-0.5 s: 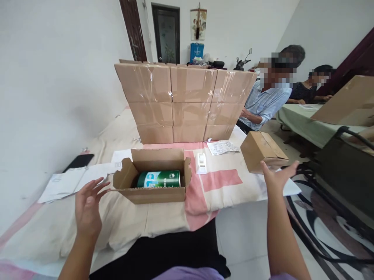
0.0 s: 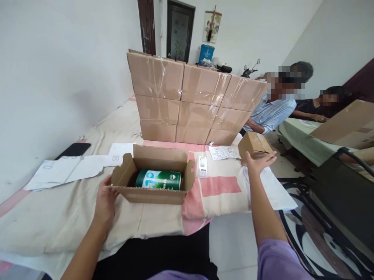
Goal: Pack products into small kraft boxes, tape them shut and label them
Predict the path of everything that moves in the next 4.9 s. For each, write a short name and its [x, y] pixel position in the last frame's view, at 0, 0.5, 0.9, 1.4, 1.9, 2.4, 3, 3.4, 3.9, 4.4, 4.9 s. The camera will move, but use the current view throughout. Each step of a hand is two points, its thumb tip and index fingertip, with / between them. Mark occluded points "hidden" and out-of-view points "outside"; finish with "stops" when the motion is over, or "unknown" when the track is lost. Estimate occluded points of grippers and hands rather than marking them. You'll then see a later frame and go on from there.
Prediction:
long kraft box with flaps: [155, 180] [155, 180] [159, 180] [161, 182] [163, 180] [163, 181] [163, 169] [158, 170] stops
right hand: [248, 154]/[275, 153] [234, 162]/[241, 152] [183, 187]/[182, 177] [188, 179]/[185, 166] [189, 178]/[183, 172] [201, 174]/[193, 171] [211, 166]/[205, 168] [210, 165]/[205, 168] [210, 166]/[209, 169] [205, 166]/[205, 173] [202, 167]/[211, 177]

